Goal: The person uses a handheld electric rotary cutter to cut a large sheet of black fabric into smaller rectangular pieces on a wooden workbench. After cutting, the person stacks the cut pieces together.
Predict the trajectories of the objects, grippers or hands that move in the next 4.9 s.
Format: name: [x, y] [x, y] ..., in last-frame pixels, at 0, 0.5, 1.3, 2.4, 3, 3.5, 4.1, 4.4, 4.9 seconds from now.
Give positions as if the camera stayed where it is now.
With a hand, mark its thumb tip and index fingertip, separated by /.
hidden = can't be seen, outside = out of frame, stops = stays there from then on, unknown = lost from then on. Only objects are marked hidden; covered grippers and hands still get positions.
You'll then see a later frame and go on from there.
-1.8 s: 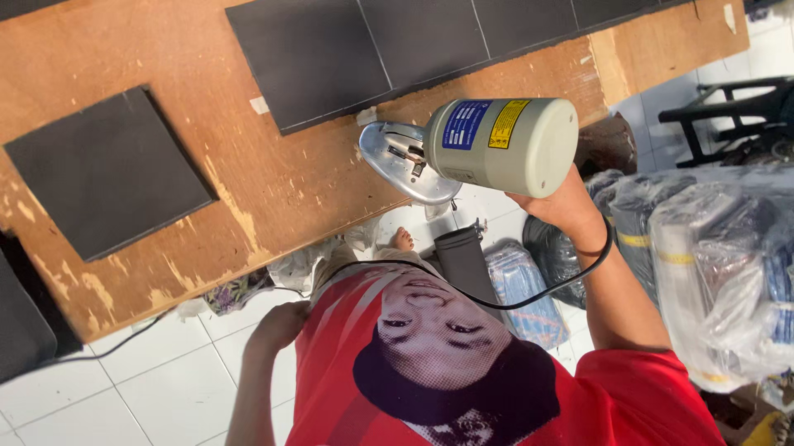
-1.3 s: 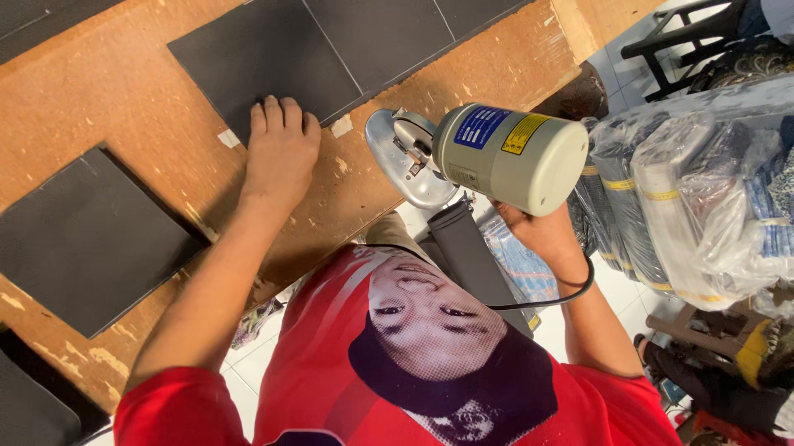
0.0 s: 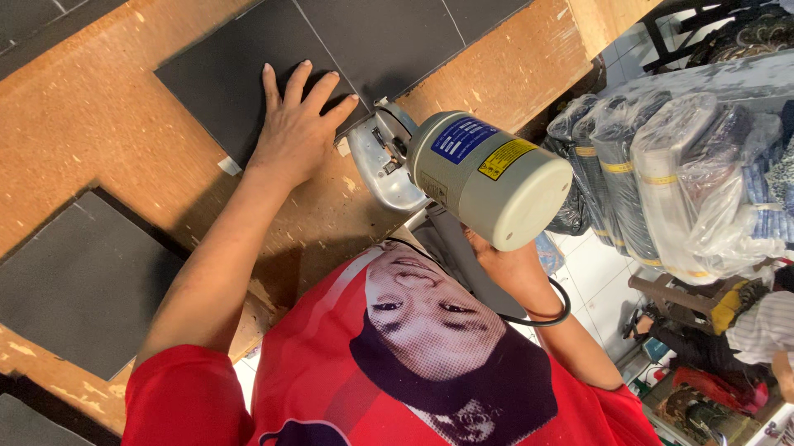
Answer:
electric rotary fabric cutter: [471, 171] [471, 170] [469, 172] [459, 151] [452, 128] [445, 100] [429, 61] [418, 40] outside
left hand: [332, 123]/[353, 100] [335, 124]/[355, 100] [331, 127]/[355, 102] [324, 94]/[284, 30] [343, 107]/[303, 35] [343, 107]/[301, 33] [345, 106]/[305, 34] [347, 106]/[307, 34] [305, 99]/[237, 38]
right hand: [470, 225]/[465, 215] [465, 223]/[460, 217] [464, 228]/[460, 222] [453, 210]/[447, 205] [442, 195]/[442, 189] [429, 170]/[427, 157] [413, 143]/[415, 127] [406, 125]/[410, 106] [382, 85]/[403, 93]

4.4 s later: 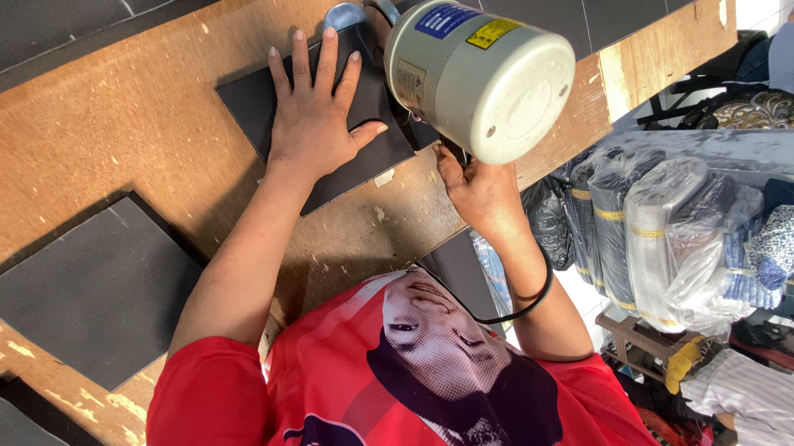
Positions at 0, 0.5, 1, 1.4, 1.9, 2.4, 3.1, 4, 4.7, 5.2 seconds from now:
electric rotary fabric cutter: [465, 74] [436, 32] [436, 21] [416, 12] [470, 165] [498, 201] [545, 198] [543, 184] [544, 175] [538, 151]
black rectangular fabric stack: [316, 115] [316, 115] [336, 128] [299, 138] [265, 142] [250, 152] stops
left hand: [382, 123]/[354, 52] [344, 113]/[291, 49] [304, 128]/[266, 121] [259, 138]/[225, 134] [217, 150]/[145, 126] [320, 141]/[307, 115] [379, 127]/[399, 89] [430, 113]/[417, 60] [435, 120]/[420, 62] [435, 122]/[421, 63]
right hand: [441, 152]/[448, 134] [423, 111]/[441, 120] [423, 102]/[441, 103] [417, 101]/[436, 98] [471, 225]/[470, 208] [510, 261]/[513, 241] [537, 251]/[538, 234] [525, 238]/[526, 228] [524, 232]/[523, 225] [519, 210]/[517, 207]

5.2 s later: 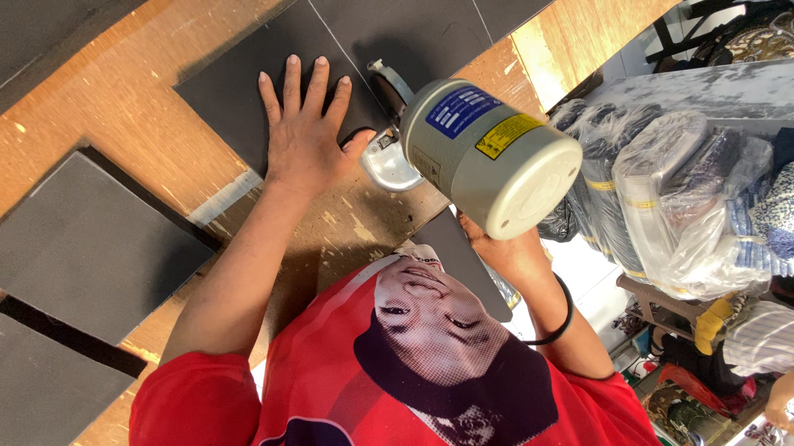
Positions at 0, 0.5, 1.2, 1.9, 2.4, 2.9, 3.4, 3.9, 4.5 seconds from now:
electric rotary fabric cutter: [475, 151] [473, 149] [450, 106] [434, 62] [403, 15] [435, 14] [443, 18] [503, 167] [497, 190]
black rectangular fabric stack: [283, 94] [283, 94] [283, 94] [283, 94] [283, 94] [306, 166] [278, 190] [291, 149] [158, 236]
left hand: [370, 135]/[343, 79] [348, 96]/[309, 35] [345, 105]/[303, 41] [350, 105]/[312, 41] [346, 110]/[304, 41] [311, 146]/[290, 151] [257, 181]/[229, 168] [266, 180]/[186, 160] [301, 205]/[274, 180]
right hand: [466, 215]/[464, 211] [460, 211]/[459, 204] [432, 179]/[431, 167] [417, 144]/[423, 123] [402, 112]/[407, 76] [424, 113]/[443, 89] [437, 109]/[459, 104] [516, 226]/[521, 206] [536, 242]/[532, 226]

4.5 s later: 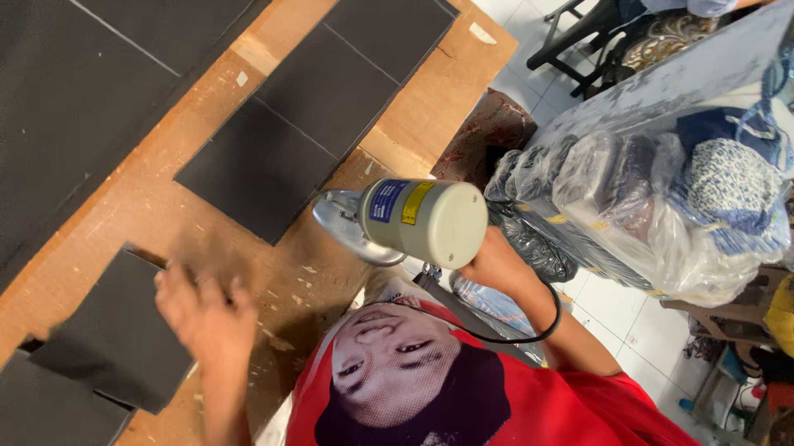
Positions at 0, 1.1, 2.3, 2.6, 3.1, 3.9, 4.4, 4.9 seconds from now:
electric rotary fabric cutter: [407, 221] [417, 194] [413, 184] [403, 172] [395, 176] [370, 150] [350, 129] [340, 117]
left hand: [234, 279]/[206, 263] [295, 212]/[293, 172] [305, 185]/[317, 166] [311, 184]/[318, 166] [292, 158]/[250, 119] [295, 166]/[251, 124] stops
right hand: [457, 257]/[449, 243] [435, 241]/[433, 229] [421, 237]/[419, 233] [413, 226]/[411, 221] [402, 230]/[401, 223] [377, 207]/[375, 199] [356, 192]/[355, 182] [348, 182]/[347, 165]

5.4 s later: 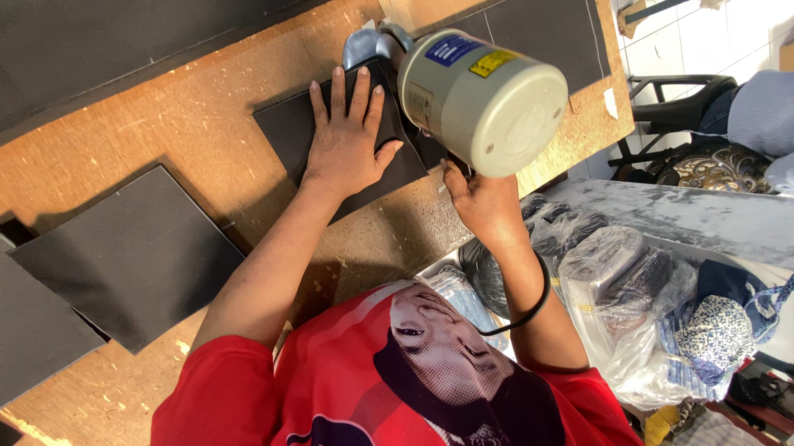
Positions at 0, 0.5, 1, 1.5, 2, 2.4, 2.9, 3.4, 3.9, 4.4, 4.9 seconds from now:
electric rotary fabric cutter: [469, 97] [453, 60] [439, 58] [480, 166] [519, 227] [540, 230] [549, 238] [549, 218] [549, 220] [553, 219] [551, 206]
black rectangular fabric stack: [342, 136] [359, 149] [356, 177] [331, 182] [331, 211] [296, 233] stops
left hand: [398, 144]/[375, 88] [327, 162]/[276, 143] [324, 178]/[300, 169] [294, 186]/[249, 186] [306, 228]/[271, 206] [412, 187]/[410, 165] [397, 171]/[410, 138] [415, 185]/[427, 151] [441, 172]/[452, 158] stops
right hand: [448, 165]/[454, 146] [441, 137]/[455, 140] [437, 125]/[455, 117] [488, 225]/[488, 209] [537, 279]/[538, 264] [552, 283]/[558, 267] [565, 291]/[568, 274] [551, 276]/[554, 259] [544, 273]/[543, 262] [545, 270]/[544, 260] [543, 257]/[539, 250]

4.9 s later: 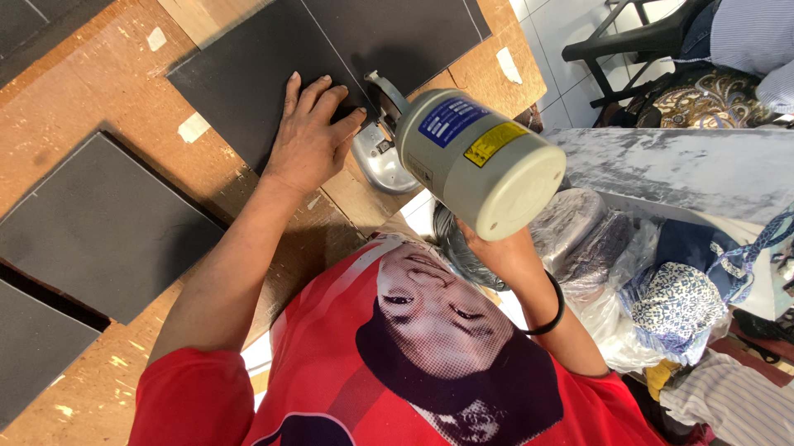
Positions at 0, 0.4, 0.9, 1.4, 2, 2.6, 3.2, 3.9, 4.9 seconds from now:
electric rotary fabric cutter: [465, 157] [455, 152] [450, 141] [439, 120] [433, 101] [419, 74] [393, 32] [375, 1] [451, 195]
black rectangular fabric stack: [267, 84] [267, 84] [267, 84] [267, 84] [267, 84] [267, 84] [267, 84] [279, 116] [220, 126]
left hand: [352, 132]/[360, 116] [326, 93]/[297, 38] [343, 103]/[304, 42] [341, 108]/[302, 44] [340, 112]/[302, 47] [340, 112]/[303, 48] [339, 112]/[304, 46] [271, 130]/[236, 141] [224, 154]/[153, 117]
right hand: [462, 213]/[458, 205] [453, 212]/[450, 204] [440, 202]/[442, 189] [425, 180]/[427, 170] [420, 169]/[419, 158] [405, 145]/[407, 133] [386, 115]/[389, 90] [376, 88]/[388, 75] [462, 251]/[467, 232]

